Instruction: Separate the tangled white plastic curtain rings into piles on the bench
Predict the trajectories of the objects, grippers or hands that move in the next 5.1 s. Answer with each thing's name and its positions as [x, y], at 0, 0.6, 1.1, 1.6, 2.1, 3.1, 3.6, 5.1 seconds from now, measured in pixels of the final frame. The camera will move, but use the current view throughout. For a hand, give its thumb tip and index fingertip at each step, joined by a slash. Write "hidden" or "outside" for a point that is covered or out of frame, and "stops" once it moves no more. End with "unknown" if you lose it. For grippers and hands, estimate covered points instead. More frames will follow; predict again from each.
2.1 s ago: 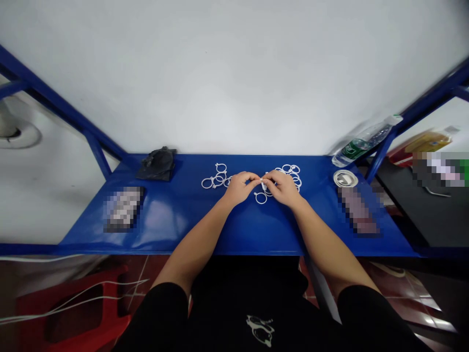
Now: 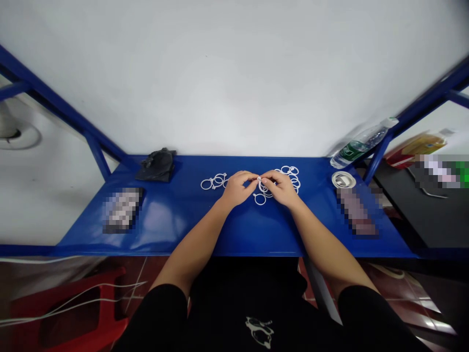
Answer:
white plastic curtain ring: [234, 181] [234, 181] [234, 181] [234, 181] [245, 167] [258, 184] [268, 181] hidden
white plastic curtain ring: [227, 182] [227, 182] [227, 182] [227, 182] [227, 182] [227, 182] [228, 179] [257, 181]
left hand: [257, 179]/[259, 179] [259, 179]/[260, 181] [231, 187]/[236, 178] [238, 186]/[229, 175] [240, 171]/[240, 170] [255, 179]/[257, 182] [225, 173]/[228, 171] [258, 186]/[257, 188]
right hand: [261, 179]/[259, 180] [261, 179]/[260, 182] [273, 177]/[272, 179] [266, 180]/[264, 177] [265, 180]/[261, 176] [259, 180]/[257, 180] [270, 172]/[272, 176] [262, 182]/[258, 180]

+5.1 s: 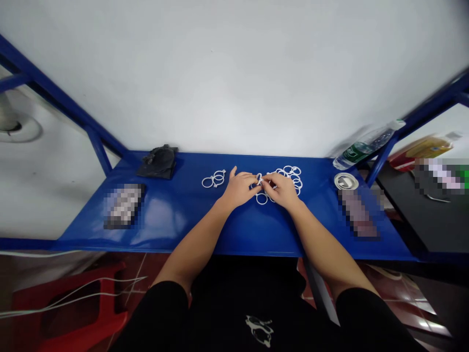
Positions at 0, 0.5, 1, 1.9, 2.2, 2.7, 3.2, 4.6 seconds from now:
white plastic curtain ring: [219, 175] [219, 175] [219, 175] [226, 173] [231, 174] [246, 172] [262, 182] hidden
white plastic curtain ring: [218, 180] [218, 180] [218, 180] [218, 180] [218, 180] [218, 180] hidden [245, 182]
left hand: [260, 186]/[259, 187] [258, 180]/[260, 182] [259, 179]/[260, 182] [228, 172]/[227, 170] [232, 171]/[231, 173] [247, 171]/[246, 173] [260, 180]/[262, 178] [246, 180]/[248, 181]
right hand: [264, 182]/[260, 180] [263, 182]/[260, 183] [263, 182]/[259, 183] [272, 175]/[270, 175] [267, 180]/[264, 180] [264, 182]/[260, 180] [265, 180]/[259, 178] [264, 181]/[265, 181]

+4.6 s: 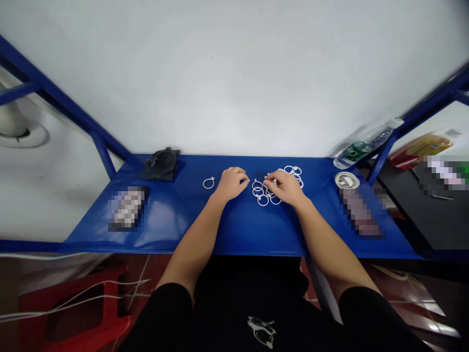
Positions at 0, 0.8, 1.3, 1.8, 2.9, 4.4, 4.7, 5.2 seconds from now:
pile of white curtain rings: [275, 187] [275, 187] [275, 187] [275, 187] [277, 187] [244, 175] stops
white plastic curtain ring: [246, 182] [258, 184] hidden hidden hidden hidden hidden hidden
white plastic curtain ring: [208, 183] [208, 183] [232, 182] [261, 181] hidden hidden hidden hidden
left hand: [247, 180]/[249, 181] [259, 178]/[260, 177] [218, 182]/[215, 177] [260, 178]/[259, 179] [256, 181]/[254, 173] [240, 177]/[238, 167] [246, 192]/[241, 168] [261, 201]/[261, 184]
right hand: [265, 181]/[266, 181] [265, 182]/[264, 185] [269, 178]/[268, 180] [258, 186]/[258, 185] [277, 178]/[285, 158] [245, 191]/[242, 168] [254, 174]/[250, 164] [255, 166]/[253, 165]

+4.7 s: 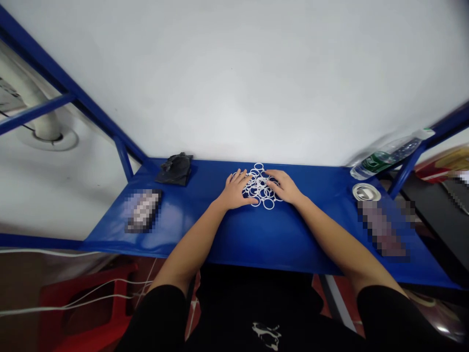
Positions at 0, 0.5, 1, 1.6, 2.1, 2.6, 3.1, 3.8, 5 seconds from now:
pile of white curtain rings: [260, 187] [256, 185] [245, 181] [240, 180] [233, 178] stops
white plastic curtain ring: hidden hidden hidden [260, 157] [271, 183] [267, 195] [268, 195] [269, 197] [295, 180]
left hand: [258, 200]/[252, 175] [272, 210]/[272, 193] [264, 202]/[263, 186] [259, 193]/[257, 179] [260, 196]/[261, 189] [263, 194]/[253, 201] [263, 195]/[254, 202] [270, 203]/[262, 201] [254, 184]/[255, 187]
right hand: [266, 182]/[262, 171] [266, 173]/[264, 172] [274, 181]/[274, 181] [260, 160]/[261, 163] [273, 182]/[275, 186] [267, 193]/[261, 197] [266, 194]/[260, 197] [273, 196]/[266, 198] [273, 192]/[270, 178]

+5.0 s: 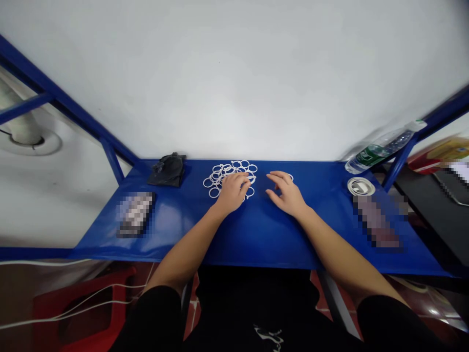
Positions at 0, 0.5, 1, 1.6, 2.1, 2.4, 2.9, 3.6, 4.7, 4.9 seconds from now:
white plastic curtain ring: [247, 182] [262, 194] [261, 197] [281, 182] stops
white plastic curtain ring: hidden hidden hidden hidden [253, 185] [263, 193] [262, 197] [271, 185] [279, 175] [279, 175]
left hand: [249, 182]/[250, 185] [260, 195]/[263, 194] [252, 194]/[258, 197] [255, 192]/[256, 183] [252, 190]/[257, 193] [256, 192]/[260, 195] [257, 194]/[262, 196] [258, 195]/[257, 193] [261, 196]/[263, 193] [259, 197]/[261, 197]
right hand: [269, 190]/[265, 175] [265, 194]/[262, 194] [261, 199]/[259, 199] [266, 194]/[267, 188] [265, 193]/[262, 182] [265, 196]/[258, 191] [267, 197]/[261, 197] [278, 188]/[269, 183] [264, 196]/[259, 196] [263, 197]/[258, 197]

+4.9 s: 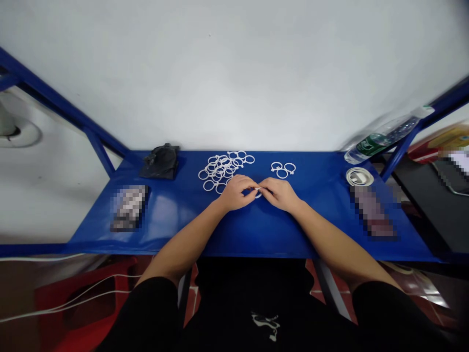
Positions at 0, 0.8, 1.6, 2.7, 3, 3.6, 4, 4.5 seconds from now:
white plastic curtain ring: [256, 193] [257, 185] [286, 165] stops
white plastic curtain ring: hidden hidden [236, 193] [258, 196] [260, 186] [274, 176] hidden hidden
white plastic curtain ring: hidden hidden hidden hidden hidden [243, 188] [258, 194] [259, 188]
left hand: [256, 189]/[258, 189] [250, 184]/[256, 186] [237, 188]/[233, 186] [259, 191]/[258, 194] [258, 188]/[258, 188] [243, 182]/[244, 185] [256, 187]/[257, 189] [257, 187]/[253, 189]
right hand: [260, 188]/[255, 189] [260, 188]/[256, 187] [268, 177]/[268, 174] [263, 193]/[262, 195] [266, 186]/[258, 186] [271, 177]/[264, 172] [262, 189]/[257, 191] [263, 190]/[255, 189]

